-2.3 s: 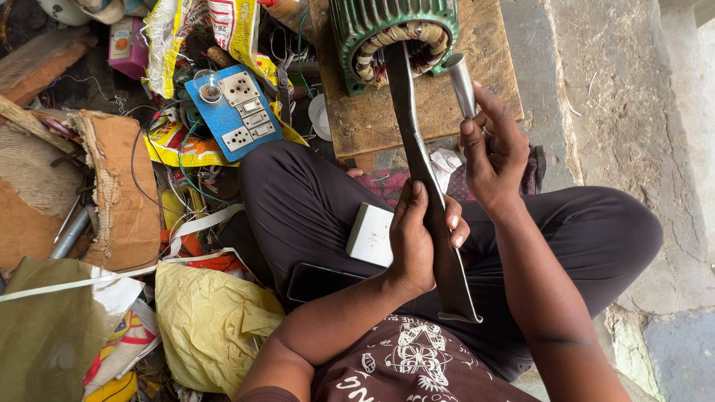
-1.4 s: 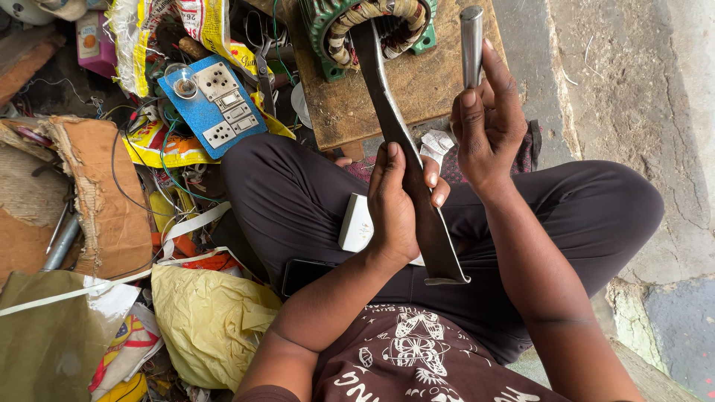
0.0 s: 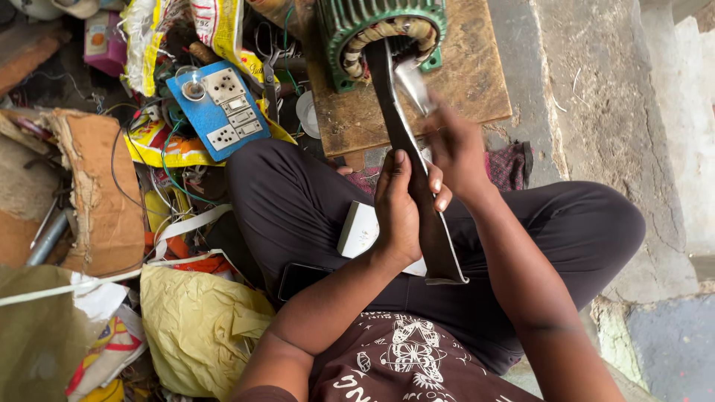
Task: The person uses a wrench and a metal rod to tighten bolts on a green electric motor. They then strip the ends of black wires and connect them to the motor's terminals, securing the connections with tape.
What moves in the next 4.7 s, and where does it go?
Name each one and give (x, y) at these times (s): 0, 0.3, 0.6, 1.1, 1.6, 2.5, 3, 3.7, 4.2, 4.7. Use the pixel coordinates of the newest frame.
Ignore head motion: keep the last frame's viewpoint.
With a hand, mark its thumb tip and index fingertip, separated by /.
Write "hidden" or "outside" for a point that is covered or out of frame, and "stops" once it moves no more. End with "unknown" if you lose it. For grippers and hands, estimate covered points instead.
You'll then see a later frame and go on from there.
green electric motor housing: (380, 25) (380, 25) (380, 25) (380, 25) (380, 25) (380, 25) (371, 20) (361, 16) (374, 10) outside
long flat dark metal bar: (414, 163) (411, 157) (417, 164) (418, 181) (415, 156) (448, 195) (522, 175) (555, 168) (463, 134) (500, 20)
short shiny metal rod: (416, 89) (437, 80) (424, 82) (416, 92) (416, 80) (455, 132) (556, 100) (610, 97) (512, 51) outside
left hand: (399, 151)/(415, 160) (393, 138)/(410, 149) (399, 150)/(419, 158) (407, 176)/(422, 183) (395, 132)/(413, 138) (456, 219)/(462, 220) unknown
right hand: (424, 120)/(426, 90) (439, 108)/(446, 71) (435, 112)/(439, 75) (430, 121)/(431, 86) (430, 109)/(430, 73) (439, 170)/(449, 127) (527, 145)/(515, 123) (572, 131)/(562, 156) (471, 88)/(443, 87) outside

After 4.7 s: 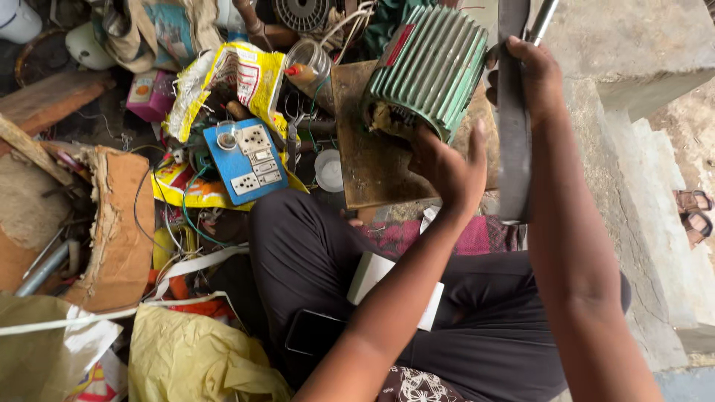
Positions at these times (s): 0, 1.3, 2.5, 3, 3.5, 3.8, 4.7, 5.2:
green electric motor housing: (427, 74) (427, 71) (435, 93) stops
long flat dark metal bar: (513, 100) (492, 144) (460, 192) (474, 201) (467, 192) (465, 189) (465, 201) (457, 186)
short shiny metal rod: (541, 22) (549, 77) (482, 144) (469, 131) (490, 119) (477, 127) (469, 128) (460, 130)
left hand: (479, 119)/(435, 114) (346, 38)/(385, 33) (458, 194)/(469, 201) (464, 201)/(487, 222) (456, 187)/(475, 202) (450, 173)/(469, 189) (452, 197)/(475, 214) (447, 179)/(464, 191)
right hand: (513, 42)/(505, 52) (511, 93)/(505, 101) (488, 165)/(486, 145) (481, 143)/(482, 122) (497, 139)/(498, 116) (485, 141)/(485, 118) (477, 145)/(479, 122) (476, 147)/(473, 124)

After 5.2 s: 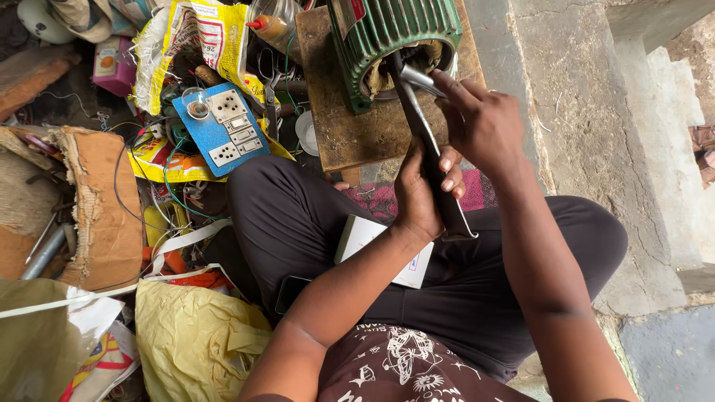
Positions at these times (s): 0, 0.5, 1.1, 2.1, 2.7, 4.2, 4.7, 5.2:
long flat dark metal bar: (427, 147) (434, 140) (436, 153) (440, 154) (446, 172) (506, 133) (477, 117) (445, 72)
short shiny metal rod: (427, 84) (437, 75) (440, 77) (456, 65) (434, 93) (552, 80) (526, 62) outside
left hand: (417, 140)/(434, 152) (421, 131)/(442, 145) (424, 150)/(448, 161) (429, 153)/(448, 166) (435, 175)/(459, 189) unknown
right hand: (447, 102)/(439, 76) (450, 97)/(443, 75) (450, 97)/(447, 74) (461, 89)/(465, 62) (446, 110)/(446, 83) (515, 101)/(469, 88) (487, 77)/(467, 81) (449, 40)/(420, 20)

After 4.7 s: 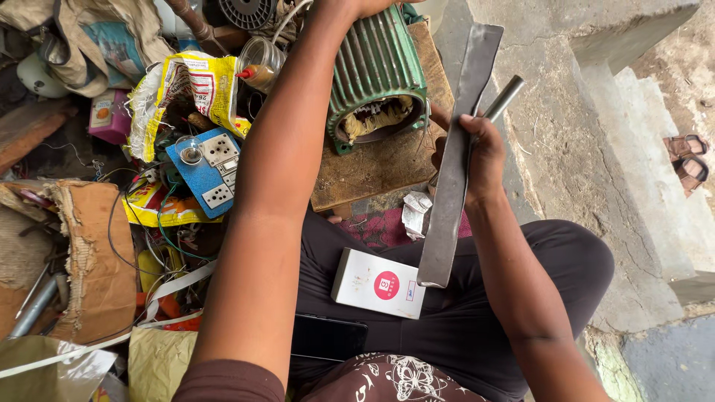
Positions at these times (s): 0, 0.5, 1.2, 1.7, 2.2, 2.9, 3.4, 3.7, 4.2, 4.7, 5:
green electric motor housing: hidden hidden (309, 86) (382, 57) (352, 68) stops
long flat dark metal bar: (458, 154) (424, 119) (378, 120) (478, 113) (413, 189) (427, 193) (404, 193) (399, 190) (402, 195) (396, 196) (398, 187)
short shiny metal rod: (499, 104) (458, 56) (404, 79) (528, 92) (443, 212) (402, 150) (382, 139) (406, 141) (403, 123) (405, 124) (400, 117)
right hand: (465, 118)/(447, 121) (426, 92)/(398, 73) (376, 119)/(346, 88) (468, 122)/(443, 98) (442, 227)/(430, 212) (405, 170)/(412, 164) (386, 153)/(397, 143) (414, 157)/(412, 131) (413, 133)/(406, 112) (416, 134)/(411, 115) (414, 128)/(405, 111)

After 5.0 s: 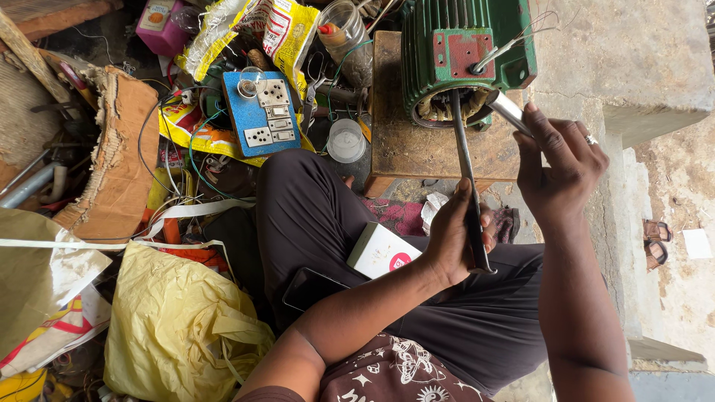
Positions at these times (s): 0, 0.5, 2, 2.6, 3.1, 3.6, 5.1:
long flat dark metal bar: (468, 181) (465, 195) (475, 194) (474, 191) (475, 213) (469, 192) (466, 214)
short shiny metal rod: (513, 116) (486, 104) (520, 121) (503, 124) (481, 132) (493, 130) (471, 144)
left hand: (463, 184)/(476, 206) (456, 204)/(473, 228) (478, 200)/(488, 222) (474, 190)/(484, 211) (480, 221)/(490, 239) (471, 196)/(477, 210) (473, 225)/(476, 241)
right hand: (519, 130)/(524, 111) (497, 120)/(495, 99) (520, 133)/(535, 116) (508, 146)/(516, 123) (491, 148)/(492, 123) (493, 152)/(503, 131) (481, 162)/(490, 135)

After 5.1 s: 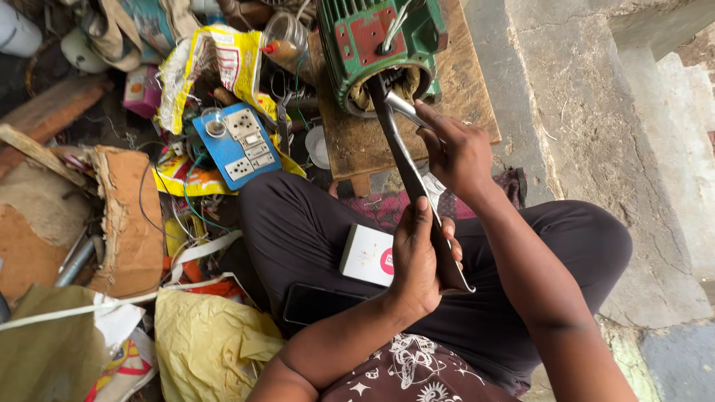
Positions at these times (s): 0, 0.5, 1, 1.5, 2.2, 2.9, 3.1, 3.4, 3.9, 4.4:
long flat dark metal bar: (414, 188) (407, 169) (407, 171) (407, 169) (406, 170) (410, 181) (409, 182) (410, 182) (410, 170) (423, 174)
short shiny metal rod: (409, 113) (439, 88) (440, 87) (445, 87) (422, 92) (421, 94) (434, 94) (403, 110) (434, 98) (411, 109)
left hand: (423, 197)/(435, 212) (411, 176)/(425, 192) (411, 182)/(424, 196) (414, 183)/(427, 197) (412, 180)/(425, 197) (416, 194)/(430, 206) (418, 196)/(432, 208) (416, 198)/(429, 212) (420, 182)/(429, 194) (433, 195)/(442, 205)
right hand: (427, 127)/(422, 97) (440, 109)/(450, 79) (439, 110)/(450, 79) (443, 109)/(455, 80) (423, 116)/(425, 89) (428, 112)/(428, 85) (432, 112)/(435, 83) (415, 125)/(413, 98) (436, 117)/(444, 89) (415, 133)/(419, 101)

